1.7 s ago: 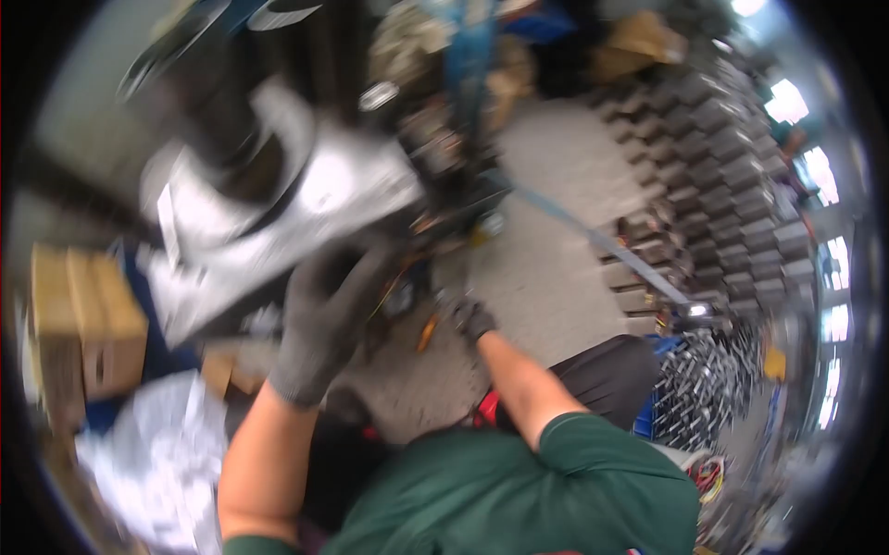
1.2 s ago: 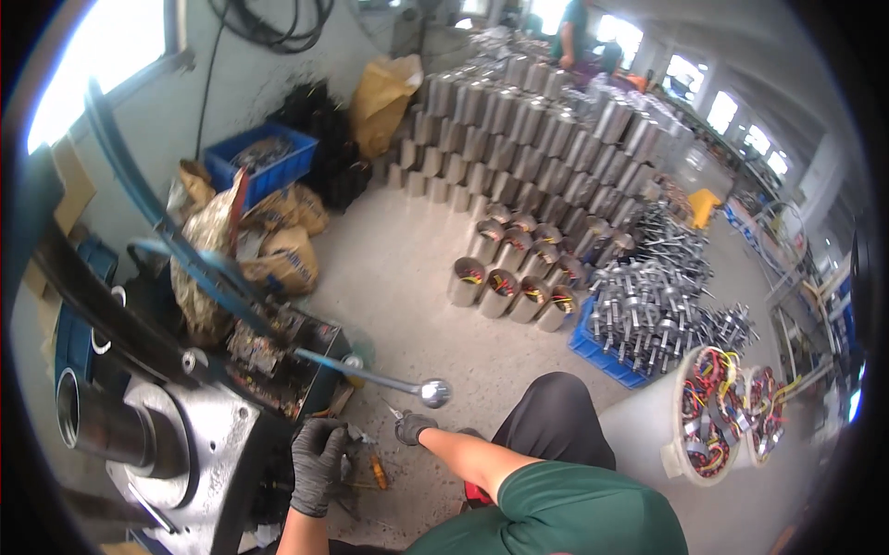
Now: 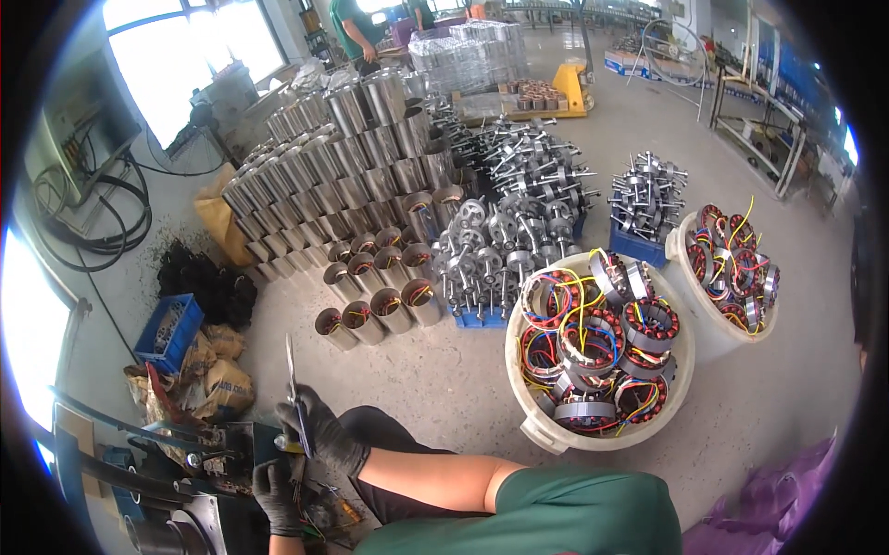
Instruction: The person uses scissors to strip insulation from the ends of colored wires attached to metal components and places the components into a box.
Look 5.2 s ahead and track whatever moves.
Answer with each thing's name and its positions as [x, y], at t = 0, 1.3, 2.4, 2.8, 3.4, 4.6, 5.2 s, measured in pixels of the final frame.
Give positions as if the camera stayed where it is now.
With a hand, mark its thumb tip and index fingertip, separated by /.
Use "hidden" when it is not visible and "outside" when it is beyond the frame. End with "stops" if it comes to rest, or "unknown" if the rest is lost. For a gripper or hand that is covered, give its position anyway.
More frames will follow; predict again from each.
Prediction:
open cardboard box: hidden hidden hidden hidden hidden [397, 381] [419, 415]
blue-handled scissors: [297, 402] [660, 287] [468, 361] [413, 376] [353, 374] [406, 321] [377, 394]
black-handled scissors: hidden hidden hidden hidden hidden [364, 427] [367, 445]
left hand: [278, 465]/[280, 465] [349, 399]/[348, 406] unknown
right hand: [277, 406]/[282, 394] [644, 301]/[664, 274] [413, 374]/[429, 379] [411, 392]/[415, 380] [346, 383]/[352, 379] [392, 320]/[399, 299] [383, 410]/[383, 390]

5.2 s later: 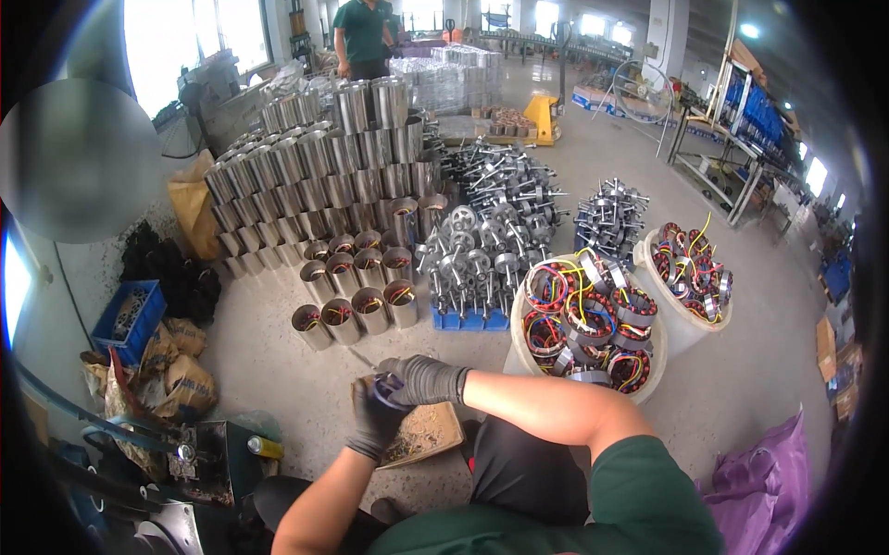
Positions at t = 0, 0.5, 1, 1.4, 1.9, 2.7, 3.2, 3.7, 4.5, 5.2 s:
open cardboard box: [414, 427] [414, 427] [414, 427] [414, 427] [414, 427] [414, 427] [414, 427] [414, 427] [421, 407] [422, 404]
blue-handled scissors: [382, 380] [255, 447] hidden hidden hidden hidden hidden hidden hidden hidden
black-handled scissors: [361, 440] [364, 456] hidden hidden hidden [386, 438] [517, 384] [577, 322] [541, 386] [479, 401]
stator ring with colored wires: [590, 316] [590, 316] [590, 316] [590, 316] [590, 316] [590, 316] [590, 316] [558, 344] [488, 395] [442, 419]
left hand: [357, 381]/[392, 366] [267, 449]/[268, 436] [303, 540]/[290, 539] [264, 546]/[253, 548] [341, 427]/[343, 423] [376, 439]/[376, 433] [469, 413]/[467, 408] [421, 443]/[419, 435] [429, 453]/[432, 450] [408, 402]/[431, 400]
right hand: [392, 394]/[389, 376] [403, 351]/[393, 346] [441, 322]/[437, 320] [442, 329]/[440, 323] [435, 355]/[437, 345] [509, 431]/[505, 424] [500, 402]/[481, 367] [577, 325]/[579, 305] [507, 378]/[506, 352] [457, 405]/[461, 392]

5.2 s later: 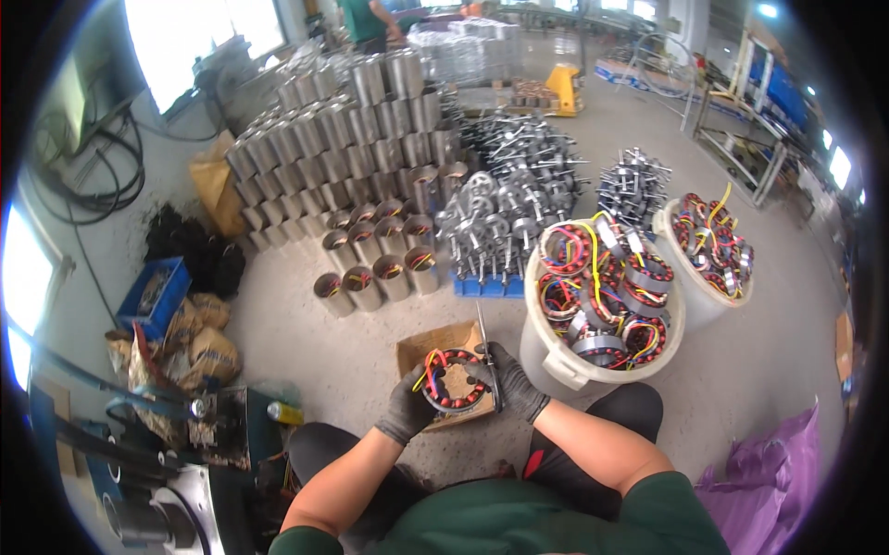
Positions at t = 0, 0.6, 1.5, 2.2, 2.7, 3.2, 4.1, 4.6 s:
black-handled scissors: [489, 361] [489, 394] [484, 406] [488, 396] [489, 399] [481, 362] [498, 338] [492, 369]
stator ring with colored wires: [454, 380] [479, 366] [475, 376] [478, 374] [480, 371] [450, 375] [446, 378] [451, 393]
left hand: [421, 362]/[444, 362] [462, 372]/[440, 345] [457, 377]/[450, 361] [476, 383]/[475, 373] [475, 381]/[476, 371] [473, 388]/[462, 359] [451, 377]/[458, 364] [441, 380]/[446, 384]
right hand: [470, 367]/[475, 354] [479, 368]/[464, 380] [476, 383]/[465, 382] [475, 368]/[465, 379] [477, 369]/[466, 377] [460, 370]/[460, 366] [476, 358]/[485, 336] [469, 370]/[478, 368]

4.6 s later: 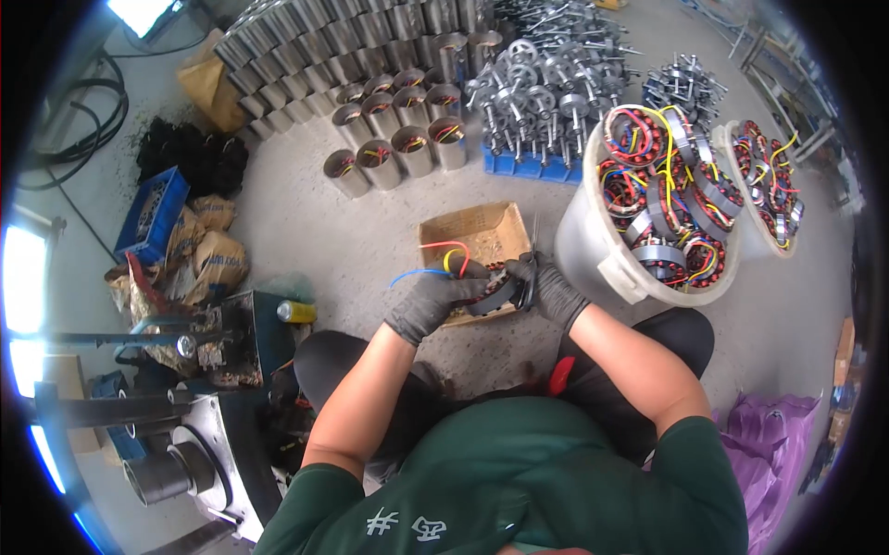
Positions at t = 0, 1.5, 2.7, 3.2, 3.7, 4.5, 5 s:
black-handled scissors: [533, 264] [530, 241] [510, 271] [512, 278] [508, 279] [501, 287] [510, 285]
stator ring with colored wires: [488, 290] [481, 302] [462, 284] [462, 286] [458, 286] [459, 288] [467, 289]
left hand: [480, 277]/[484, 280] [496, 278]/[503, 283] [466, 259]/[473, 261] [464, 260]/[472, 255] [469, 267]/[471, 262] [474, 273]/[473, 276] [475, 271]/[475, 279]
right hand: [508, 263]/[516, 260] [507, 261]/[514, 236] [495, 288]/[493, 274] [505, 288]/[497, 284] [499, 289]/[493, 290] [493, 299]/[490, 300] [496, 296]/[496, 295]

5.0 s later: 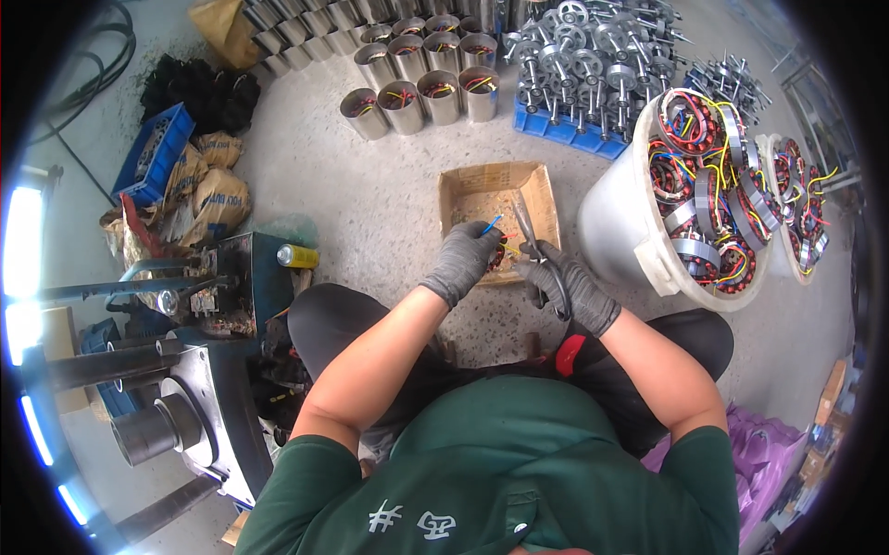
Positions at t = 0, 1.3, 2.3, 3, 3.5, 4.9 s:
black-handled scissors: [538, 254] [572, 260] [634, 208] [766, 177] hidden [568, 226]
stator ring with colored wires: [489, 251] [277, 281] hidden hidden hidden hidden
stator ring with colored wires: [689, 123] [689, 123] [689, 123] [689, 123] [683, 123] [510, 233]
left hand: [500, 233]/[498, 241] [290, 279]/[293, 274] [292, 335]/[290, 326] [490, 200]/[491, 196] [498, 194]/[494, 188] [512, 212]/[494, 196]
right hand: [522, 264]/[520, 262] [553, 264]/[541, 253] [621, 230]/[617, 207] [756, 175]/[766, 154] [684, 109]/[701, 101] [533, 239]/[544, 219]

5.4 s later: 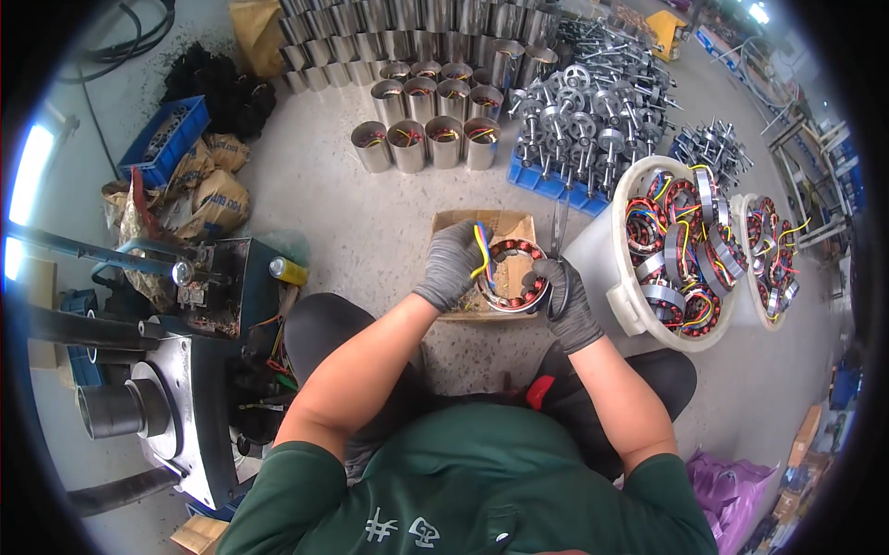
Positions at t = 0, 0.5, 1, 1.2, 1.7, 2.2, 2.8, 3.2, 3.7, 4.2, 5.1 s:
black-handled scissors: [556, 259] [537, 274] [539, 257] [547, 251] [540, 274] [518, 280] [517, 286] [521, 288] [520, 288] [520, 289] [541, 275]
stator ring with colored wires: [513, 275] [484, 294] [471, 284] [480, 293] [464, 284] [468, 284] [467, 276] [473, 283] [464, 285] [448, 278] [261, 394]
left hand: [489, 235]/[486, 234] [505, 249]/[508, 253] [492, 274]/[492, 265] [499, 267]/[501, 264] [489, 250]/[489, 253] [490, 252]/[489, 250] [489, 252]/[491, 253] [493, 269]/[495, 268] [485, 271]/[487, 266] [464, 253]/[466, 244] [264, 381]/[263, 378]
right hand: [536, 263]/[530, 258] [514, 268]/[519, 261] [511, 269]/[522, 247] [520, 264]/[531, 241] [529, 263]/[526, 261] [511, 284]/[505, 294] [510, 291]/[502, 294] [511, 292]/[510, 309] [503, 298]/[510, 280] [511, 286]/[507, 292] [532, 266]/[529, 277]

